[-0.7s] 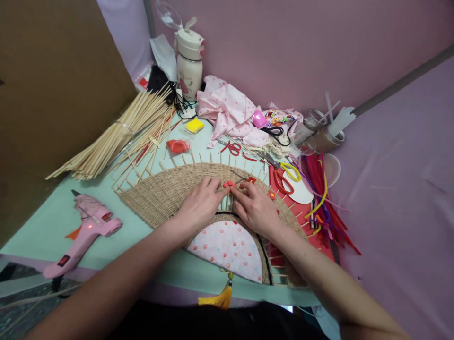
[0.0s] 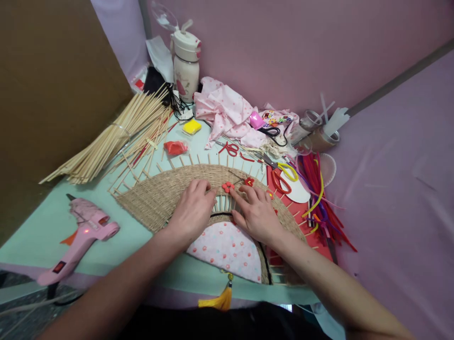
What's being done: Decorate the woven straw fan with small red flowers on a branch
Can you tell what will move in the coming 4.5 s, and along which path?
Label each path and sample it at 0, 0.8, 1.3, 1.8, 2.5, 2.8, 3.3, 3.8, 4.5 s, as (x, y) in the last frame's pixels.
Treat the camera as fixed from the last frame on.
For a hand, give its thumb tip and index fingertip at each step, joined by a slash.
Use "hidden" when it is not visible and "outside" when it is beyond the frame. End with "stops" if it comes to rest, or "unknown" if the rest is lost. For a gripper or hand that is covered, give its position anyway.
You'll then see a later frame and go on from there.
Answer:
red clay in clear plastic bag: (175, 148) (175, 148) (175, 148) (180, 148) (185, 137) (194, 151) (186, 127) (202, 104) (171, 148)
left hand: (215, 198)/(217, 192) (217, 198)/(221, 191) (212, 195)/(215, 186) (179, 156)/(178, 141) (192, 144)/(182, 123) (196, 138)/(196, 140) (188, 110)/(188, 112) (202, 74)/(197, 80) (172, 132)/(170, 136)
right hand: (233, 209)/(231, 190) (231, 199)/(229, 183) (241, 188)/(237, 172) (233, 159)/(226, 156) (196, 132)/(195, 137) (200, 137)/(199, 142) (194, 108)/(199, 116) (202, 76)/(206, 84) (199, 122)/(198, 124)

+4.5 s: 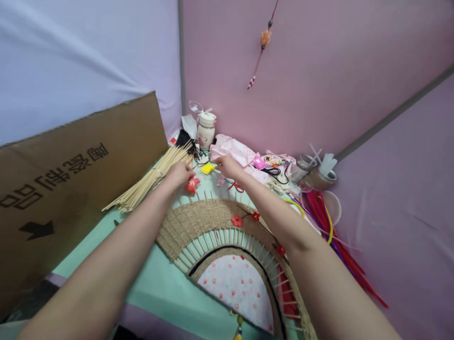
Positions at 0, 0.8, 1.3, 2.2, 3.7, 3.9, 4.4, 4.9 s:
yellow clay in clear plastic bag: (207, 168) (206, 168) (214, 165) (220, 173) (217, 167) (218, 168) (218, 166) (221, 170)
left hand: (194, 174)/(193, 176) (205, 163)/(202, 165) (219, 158)/(215, 160) (224, 164)/(221, 166) (216, 165)/(213, 169) (215, 165)/(212, 169) (222, 172)/(223, 164) (226, 173)/(230, 168)
right hand: (215, 166)/(213, 167) (211, 171)/(209, 167) (216, 158)/(218, 162) (218, 167)/(221, 170) (220, 164)/(221, 164) (224, 163)/(224, 163) (228, 163)/(225, 164) (224, 167)/(222, 167)

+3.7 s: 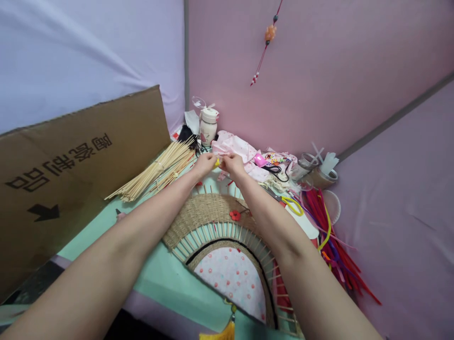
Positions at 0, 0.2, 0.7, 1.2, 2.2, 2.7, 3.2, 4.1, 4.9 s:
yellow clay in clear plastic bag: (218, 162) (219, 163) (219, 161) (222, 165) (223, 164) (224, 164) (218, 166) (203, 169) (203, 169)
small yellow clay ball: hidden hidden hidden hidden hidden (228, 163) (233, 160) (232, 170) (223, 179)
left hand: (217, 160)/(214, 164) (217, 161)/(213, 164) (223, 168)/(224, 160) (227, 169)/(231, 164) (227, 168)/(227, 162) (225, 166)/(225, 164) (220, 176)/(213, 160) (232, 169)/(236, 164) (208, 164)/(240, 171)
right hand: (221, 160)/(222, 160) (225, 159)/(225, 159) (229, 158)/(226, 159) (225, 163)/(223, 163) (226, 164)/(225, 166) (226, 166)/(229, 168) (233, 160)/(235, 161) (235, 166)/(228, 159) (217, 214)/(220, 174)

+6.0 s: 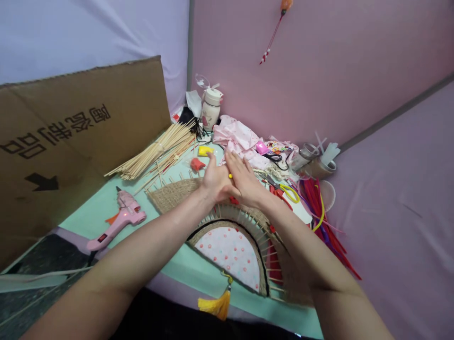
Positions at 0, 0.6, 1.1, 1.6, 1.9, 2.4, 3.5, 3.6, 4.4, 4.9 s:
small yellow clay ball: (231, 176) (232, 179) (233, 181) (225, 187) (238, 176) (235, 174) (229, 182) (228, 182) (196, 166) (213, 175)
left hand: (209, 148)/(234, 148) (228, 149)/(240, 147) (225, 156)/(246, 155) (217, 152)/(243, 157) (236, 166)/(238, 169) (232, 175)/(229, 173) (232, 180)/(227, 179) (232, 181)/(226, 181) (197, 159)/(198, 167) (211, 176)/(214, 169)
right hand: (213, 198)/(218, 156) (214, 207)/(218, 155) (215, 203)/(217, 160) (225, 191)/(222, 186) (238, 178)/(236, 173) (235, 175)/(234, 170) (232, 183)/(230, 185) (232, 184)/(229, 186) (211, 162)/(211, 165) (221, 169)/(214, 163)

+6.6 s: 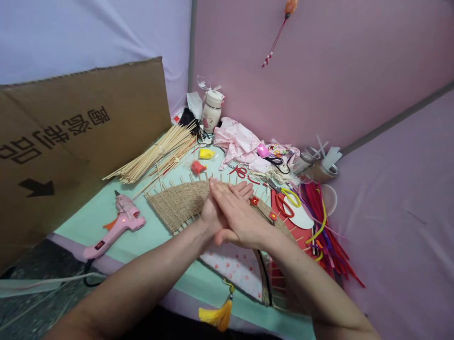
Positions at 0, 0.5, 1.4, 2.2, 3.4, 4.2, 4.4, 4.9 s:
small yellow clay ball: hidden (222, 201) hidden (223, 198) (222, 202) (242, 201) (239, 201) (237, 203)
left hand: (214, 174)/(245, 177) (205, 168)/(239, 169) (209, 168)/(245, 175) (209, 171)/(236, 171) (215, 175)/(239, 176) (191, 166)/(216, 169) (194, 168)/(217, 172) (194, 169)/(215, 175)
right hand: (223, 243)/(218, 179) (218, 264)/(218, 195) (216, 267)/(214, 198) (240, 234)/(235, 181) (230, 206)/(222, 196) (243, 201)/(240, 199) (239, 201)/(238, 202) (239, 204)/(236, 202)

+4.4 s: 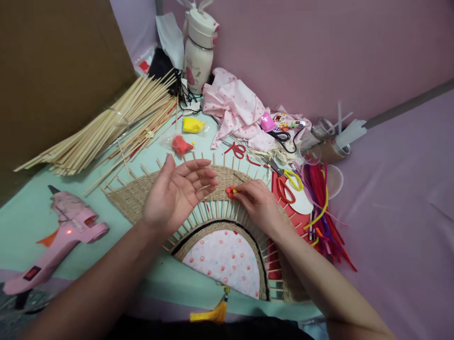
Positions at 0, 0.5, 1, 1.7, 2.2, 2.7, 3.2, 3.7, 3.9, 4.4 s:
left hand: (168, 152)/(205, 158) (169, 154)/(202, 164) (171, 153)/(202, 164) (170, 154)/(201, 165) (170, 154)/(202, 165) (170, 154)/(201, 165) (171, 155)/(201, 165) (189, 159)/(207, 170) (222, 186)/(222, 183) (230, 198)/(237, 189)
right hand: (235, 193)/(234, 193) (235, 196)/(231, 191) (240, 204)/(235, 189) (240, 206)/(234, 190) (243, 207)/(237, 192) (238, 207)/(232, 190) (239, 207)/(234, 190) (269, 197)/(264, 178) (338, 227)/(336, 207) (285, 275)/(282, 262)

